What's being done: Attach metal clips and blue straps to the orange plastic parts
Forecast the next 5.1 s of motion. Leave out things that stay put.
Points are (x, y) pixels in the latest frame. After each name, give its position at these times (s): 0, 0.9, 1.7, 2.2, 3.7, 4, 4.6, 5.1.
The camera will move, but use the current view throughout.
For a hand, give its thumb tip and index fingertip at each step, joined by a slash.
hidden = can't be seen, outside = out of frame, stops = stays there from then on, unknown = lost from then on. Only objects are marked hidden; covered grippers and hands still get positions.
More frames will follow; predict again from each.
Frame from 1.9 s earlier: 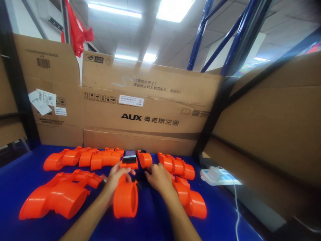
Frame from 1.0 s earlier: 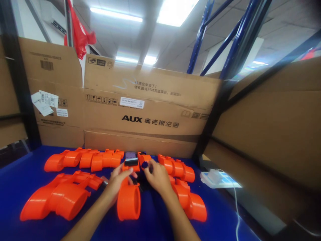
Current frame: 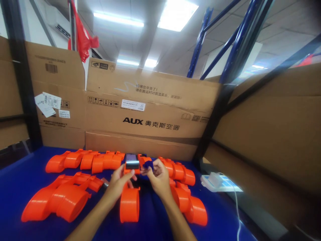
orange plastic tape dispenser: (130, 199) (130, 199) (130, 199) (130, 199) (130, 203) (133, 211) (129, 210) (123, 197)
short blue strap piece: (148, 165) (148, 168) (147, 167) (143, 170) hidden (142, 174) (134, 172) (121, 163)
left hand: (134, 169)/(135, 167) (135, 170)/(135, 167) (135, 170)/(135, 168) (134, 170)/(134, 167) (136, 171)/(137, 164) (141, 182)/(139, 161) (140, 175)/(140, 165) (119, 161)/(130, 159)
right hand: (147, 165)/(150, 167) (146, 169)/(149, 168) (148, 165)/(151, 166) (143, 171)/(145, 172) (151, 169)/(151, 170) (147, 169)/(140, 161) (141, 170)/(142, 171) (147, 184)/(146, 180)

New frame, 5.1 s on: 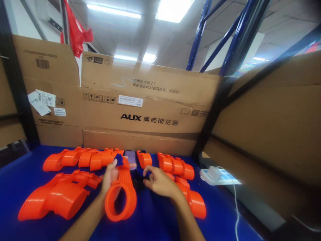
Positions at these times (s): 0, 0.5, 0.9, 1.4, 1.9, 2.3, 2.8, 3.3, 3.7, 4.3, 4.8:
orange plastic tape dispenser: (122, 193) (122, 195) (130, 201) (127, 198) (141, 192) (145, 180) (144, 177) (139, 171) (134, 165) (132, 163) (142, 179)
short blue strap piece: (119, 160) (120, 161) (131, 168) (126, 164) (130, 165) (129, 166) (129, 166) hidden hidden hidden hidden
long blue strap piece: hidden (143, 176) (148, 168) (144, 161) (140, 157) (144, 158) (142, 163) (145, 167) (138, 169) stops
left hand: (117, 157)/(128, 156) (118, 159)/(129, 157) (131, 166)/(137, 163) (129, 162)/(133, 163) (130, 165)/(134, 160) (129, 167)/(127, 159) (129, 169)/(127, 160) (127, 171)/(123, 155) (129, 164)/(122, 153) (128, 164)/(121, 155) (129, 174)/(128, 159)
right hand: (146, 180)/(145, 176) (152, 183)/(148, 184) (156, 164)/(155, 166) (153, 155)/(149, 154) (148, 157)/(142, 151) (150, 165)/(149, 155) (147, 168)/(145, 158) (143, 175)/(144, 157) (140, 177)/(142, 157) (140, 178)/(141, 158) (150, 166)/(142, 160)

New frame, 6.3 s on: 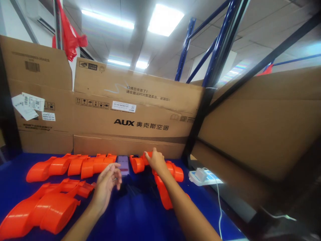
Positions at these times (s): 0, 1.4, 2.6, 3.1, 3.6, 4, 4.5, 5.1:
orange plastic tape dispenser: (165, 192) (172, 192) (108, 165) (108, 168) (109, 171) (119, 177) (125, 185) (124, 187)
left hand: (114, 166)/(119, 164) (119, 169)/(123, 169) (110, 147)/(113, 157) unknown
right hand: (146, 152)/(153, 151) (166, 179)/(168, 179) (127, 175)/(125, 174) unknown

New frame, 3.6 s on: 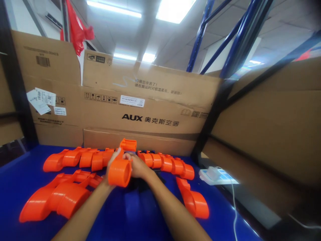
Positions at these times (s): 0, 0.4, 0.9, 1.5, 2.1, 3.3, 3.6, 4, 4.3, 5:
orange plastic tape dispenser: (121, 167) (131, 174) (134, 180) (133, 182) (135, 184) (137, 183) (121, 168) (127, 174) (129, 176) (138, 186)
silver metal clip: hidden (147, 153) (152, 153) (152, 156) (150, 155) (139, 153) (126, 143) (130, 146) (133, 148) (140, 153)
left hand: (120, 147)/(129, 161) (131, 153)/(133, 164) (136, 159)/(137, 158) (136, 158)/(138, 157) (136, 159)/(137, 155) (137, 158)/(138, 155) (120, 148)/(123, 157) unknown
right hand: (126, 166)/(125, 163) (151, 153)/(150, 155) (153, 154)/(151, 153) (152, 156)/(151, 157) (150, 156)/(147, 156) (147, 159)/(146, 166) (142, 168)/(143, 170) (137, 183)/(139, 180) (144, 163)/(145, 160) (146, 162)/(144, 155)

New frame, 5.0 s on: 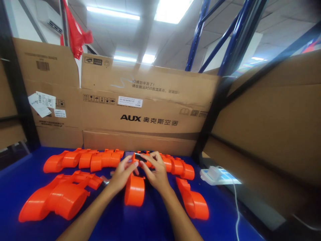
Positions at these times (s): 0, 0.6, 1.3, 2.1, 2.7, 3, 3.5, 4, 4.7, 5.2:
orange plastic tape dispenser: (135, 185) (123, 176) (126, 179) (133, 184) (133, 183) (133, 182) (134, 182) (132, 191) (132, 196) (119, 178)
silver metal clip: (138, 153) (126, 147) (128, 149) (132, 153) (132, 152) (131, 151) (130, 151) hidden hidden hidden
black clip: (140, 158) (126, 150) (128, 152) (133, 156) (132, 155) (131, 154) (131, 155) (139, 160) hidden hidden
short blue strap piece: hidden hidden (136, 163) (143, 157) (140, 157) (139, 156) (138, 156) (143, 164) (126, 155) (114, 149)
left hand: (138, 161)/(138, 157) (126, 154)/(125, 158) (129, 155)/(128, 159) (135, 160)/(134, 158) (134, 158)/(133, 157) (132, 157)/(133, 158) (133, 157)/(133, 159) (139, 163)/(138, 150) (140, 166)/(142, 159) (113, 149)/(125, 147)
right hand: (143, 161)/(141, 154) (139, 166)/(138, 164) (142, 160)/(143, 162) (143, 159)/(145, 156) (142, 162)/(140, 155) (141, 162)/(139, 153) (142, 163)/(138, 155) (147, 157)/(141, 150) (140, 161)/(140, 160) (134, 178)/(144, 183)

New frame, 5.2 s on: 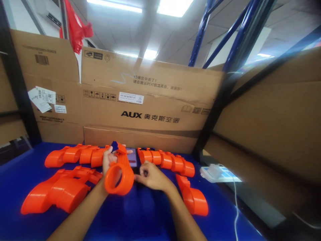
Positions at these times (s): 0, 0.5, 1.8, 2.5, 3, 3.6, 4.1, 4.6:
orange plastic tape dispenser: (120, 174) (122, 178) (141, 168) (142, 168) (132, 156) (131, 156) (141, 165) (136, 162)
short blue strap piece: (114, 145) (119, 148) (130, 152) (131, 155) hidden hidden (131, 154) (130, 153)
long blue strap piece: hidden (140, 170) (140, 152) (142, 155) (140, 161) (140, 162) (143, 154) hidden
left hand: (113, 145)/(125, 144) (117, 147)/(131, 148) (130, 154)/(129, 146) (131, 157)/(130, 145) (133, 155)/(129, 147) (133, 156)/(129, 149) (128, 153)/(131, 146) (125, 148)/(124, 155)
right hand: (135, 175)/(145, 179) (144, 171)/(148, 176) (145, 157)/(143, 149) (145, 161)/(142, 151) (140, 168)/(141, 150) (140, 168)/(141, 150) (146, 159)/(141, 151) (146, 166)/(143, 153)

